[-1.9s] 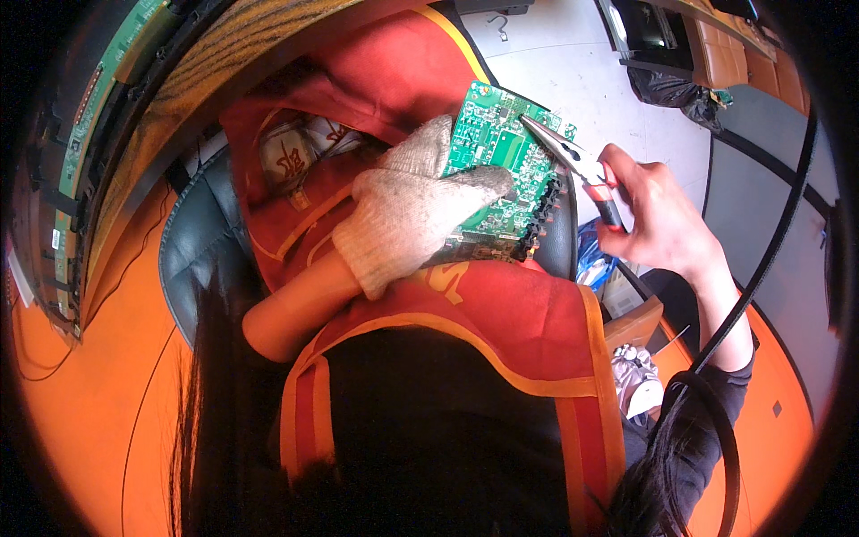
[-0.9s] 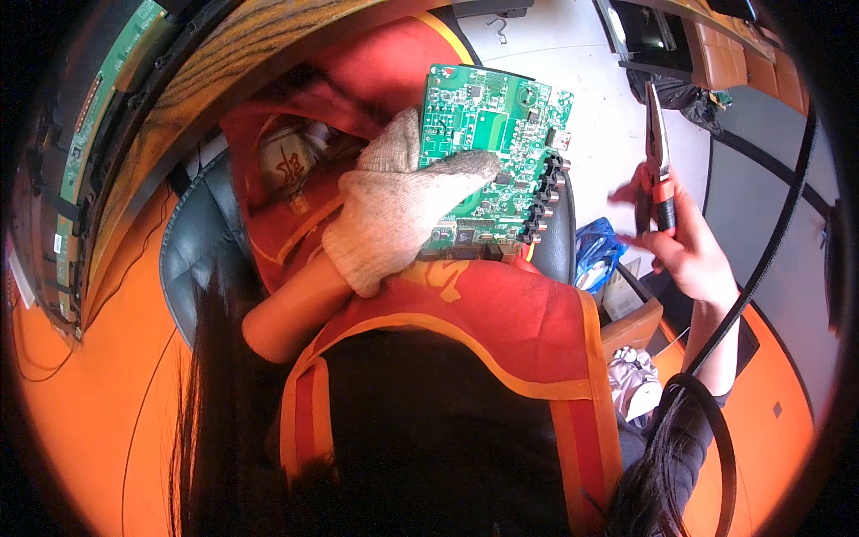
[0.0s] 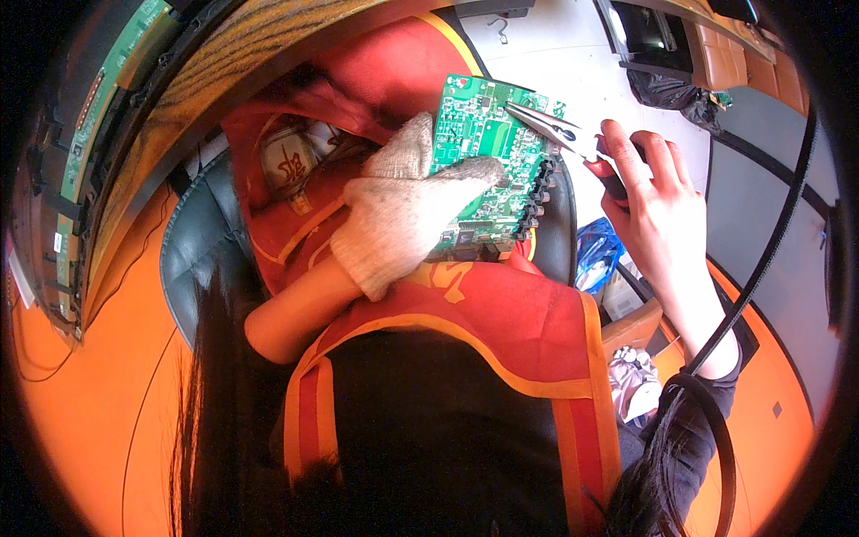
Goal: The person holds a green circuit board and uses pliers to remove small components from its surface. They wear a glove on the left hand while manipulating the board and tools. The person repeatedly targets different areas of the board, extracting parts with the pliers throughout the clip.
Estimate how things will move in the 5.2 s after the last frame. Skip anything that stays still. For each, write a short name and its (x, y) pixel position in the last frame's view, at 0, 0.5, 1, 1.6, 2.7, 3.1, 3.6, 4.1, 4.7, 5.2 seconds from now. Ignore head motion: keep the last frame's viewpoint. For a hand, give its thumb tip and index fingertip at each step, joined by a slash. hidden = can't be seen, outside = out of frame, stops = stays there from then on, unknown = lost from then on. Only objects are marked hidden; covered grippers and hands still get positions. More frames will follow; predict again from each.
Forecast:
green circuit board with ports: (491, 165) (484, 164) (489, 169) (495, 170) (489, 172) (486, 165) (477, 163) (501, 155) (519, 151) (513, 158)
needle-nose pliers with red and black handles: (582, 142) (571, 166) (597, 126) (601, 148) (595, 133) (590, 147) (591, 231) (611, 206) (643, 143) (622, 126)
left hand: (497, 167)/(482, 140) (481, 168)/(472, 124) (491, 172)/(478, 147) (483, 175)/(484, 132) (491, 172)/(474, 149) (490, 167)/(472, 144) (477, 163)/(465, 138) (515, 162)/(494, 116) (525, 147)/(512, 124) (514, 151)/(497, 127)
right hand: (623, 193)/(605, 124) (596, 229)/(582, 177) (621, 130)/(621, 100) (645, 165)/(638, 128) (621, 129)/(622, 99) (610, 168)/(615, 143) (597, 310)/(578, 273) (608, 278)/(578, 241) (658, 164)/(665, 110) (649, 140)/(651, 101)

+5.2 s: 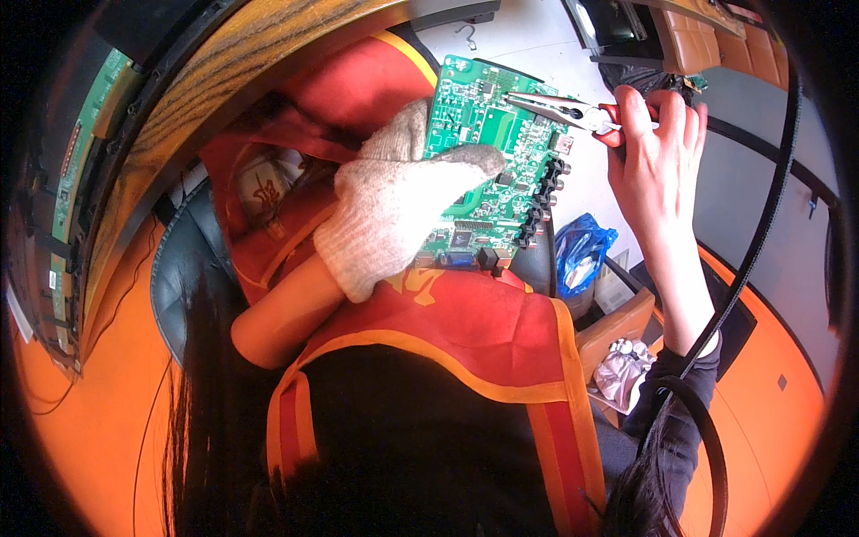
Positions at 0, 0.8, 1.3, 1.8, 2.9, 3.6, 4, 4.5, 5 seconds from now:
needle-nose pliers with red and black handles: (596, 119) (606, 122) (604, 123) (588, 150) (627, 198) (665, 132) (635, 114) (610, 119) (570, 171)
left hand: (491, 155)/(473, 132) (492, 163)/(472, 142) (491, 168)/(471, 143) (489, 160)/(474, 131) (491, 142)/(474, 116) (503, 167)/(486, 134) (508, 166)/(493, 135) (480, 152)/(470, 122) (492, 153)/(478, 126)
right hand: (624, 130)/(622, 92) (635, 132)/(632, 90) (634, 128)/(630, 88) (615, 194)/(611, 167) (623, 266)/(599, 219) (680, 156)/(677, 92) (651, 130)/(650, 74) (641, 137)/(644, 101) (562, 255)/(571, 231)

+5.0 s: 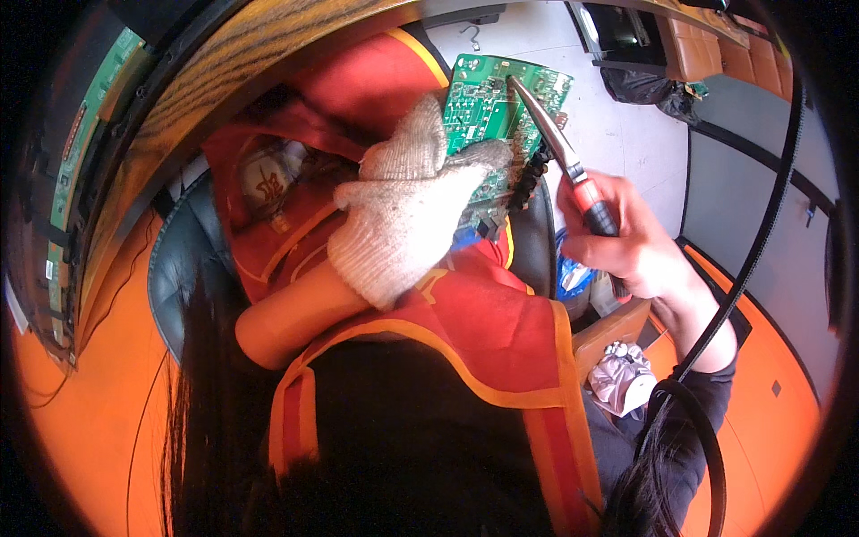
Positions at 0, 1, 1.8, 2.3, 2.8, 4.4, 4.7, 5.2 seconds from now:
green circuit board with ports: (491, 150) (532, 150) (490, 109) (499, 157) (507, 156) (520, 166) stops
needle-nose pliers with red and black handles: (574, 173) (614, 202) (661, 181) (666, 173) (660, 136) (638, 125) (612, 120) (593, 113)
left hand: (502, 153)/(487, 127) (510, 164)/(483, 118) (501, 118)/(474, 89) (501, 147)/(496, 117) (507, 147)/(503, 116) (515, 166)/(506, 126) (510, 168)/(501, 127) (540, 169)/(516, 138)
right hand: (565, 253)/(574, 231) (601, 280)/(582, 234) (652, 210)/(655, 159) (660, 189)/(661, 145) (675, 150)/(667, 90) (674, 141)/(642, 71) (663, 133)/(625, 62) (635, 113)/(624, 73)

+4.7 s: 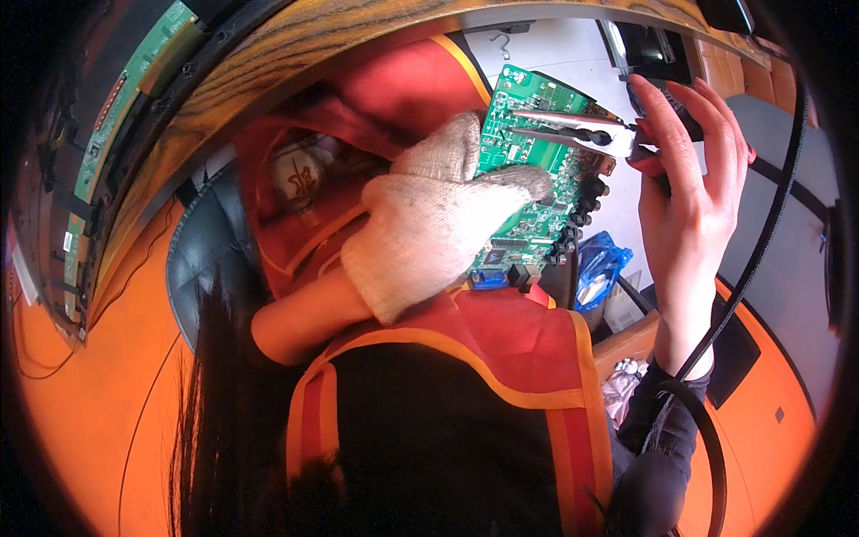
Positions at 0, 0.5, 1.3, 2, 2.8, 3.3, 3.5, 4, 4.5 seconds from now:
green circuit board with ports: (532, 181) (531, 182) (505, 195) (494, 200) (455, 171) (449, 163) (438, 150) stops
needle-nose pliers with red and black handles: (620, 141) (603, 132) (566, 211) (649, 217) (552, 243) (609, 217) (622, 212) (618, 197) (554, 193)
left hand: (517, 185)/(511, 144) (545, 188)/(525, 156) (480, 219)/(483, 182) (490, 197)/(491, 169) (429, 171)/(455, 162) (435, 157)/(457, 163) (427, 148)/(430, 136) (432, 148)/(417, 138) (428, 146)/(420, 131)
right hand: (672, 154)/(634, 83) (646, 133)/(634, 93) (576, 245)/(571, 226) (617, 238)/(614, 224) (530, 294)/(521, 244) (581, 260)/(594, 198) (626, 242)/(626, 183) (651, 215)/(646, 168) (607, 208)/(588, 155)

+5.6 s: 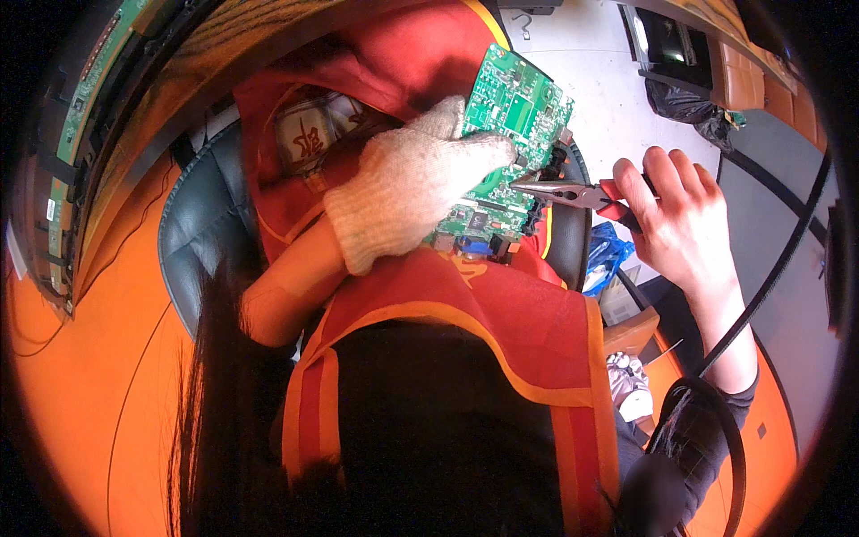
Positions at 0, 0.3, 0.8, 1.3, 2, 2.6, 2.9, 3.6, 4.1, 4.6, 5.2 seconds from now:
green circuit board with ports: (502, 154) (508, 138) (527, 135) (543, 125) (532, 117) (528, 110) (526, 118) (529, 111) (528, 127) (533, 108) (557, 110)
needle-nose pliers with red and black handles: (592, 197) (591, 213) (626, 243) (626, 241) (659, 213) (623, 182) (616, 188) (650, 168) (639, 184) (700, 173) (692, 182)
left hand: (500, 151)/(507, 131) (513, 132)/(513, 120) (517, 121)/(521, 107) (533, 108)/(540, 99) (528, 111)/(532, 91) (522, 102)/(521, 83) (522, 108)/(517, 91) (525, 102)/(526, 85) (517, 114)/(528, 98) (534, 93)/(538, 84) (546, 91)/(548, 81)
right hand: (638, 198)/(628, 172) (618, 259)/(603, 225) (617, 316)/(605, 280) (617, 313)/(596, 268) (669, 258)/(669, 198) (652, 198)/(654, 159) (648, 207)/(647, 168) (683, 191)/(682, 155) (712, 197)/(684, 141) (684, 219)/(670, 148) (567, 163)/(556, 156)

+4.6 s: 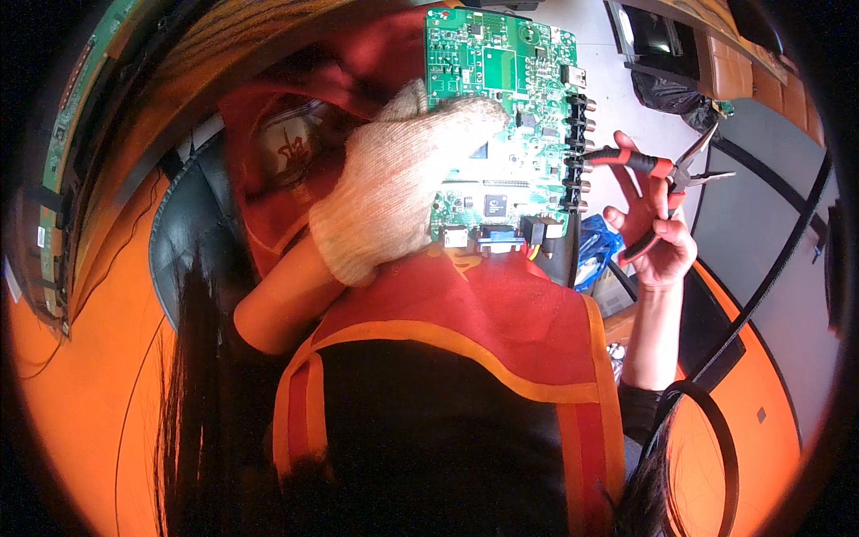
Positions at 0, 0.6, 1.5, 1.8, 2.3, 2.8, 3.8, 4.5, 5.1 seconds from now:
green circuit board with ports: (503, 125) (527, 127) (514, 109) (499, 105) (494, 101) (501, 102) (502, 104) (523, 122) (513, 107)
needle-nose pliers with red and black handles: (679, 177) (671, 185) (660, 196) (627, 177) (609, 160) (606, 166) (587, 207) (568, 231) (655, 200)
left hand: (503, 112)/(509, 99) (514, 109)/(519, 97) (505, 105)/(504, 84) (498, 98)/(492, 82) (485, 106)/(472, 72) (493, 107)/(478, 72) (504, 101)/(495, 85) (534, 117)/(528, 107) (517, 90)/(518, 83)
right hand: (663, 223)/(649, 152) (546, 166)/(535, 161) (657, 222)/(664, 190) (648, 212)/(659, 206) (633, 193)/(644, 187) (642, 208)/(653, 200) (575, 269)/(576, 257) (555, 295)/(555, 280) (636, 241)/(642, 223)

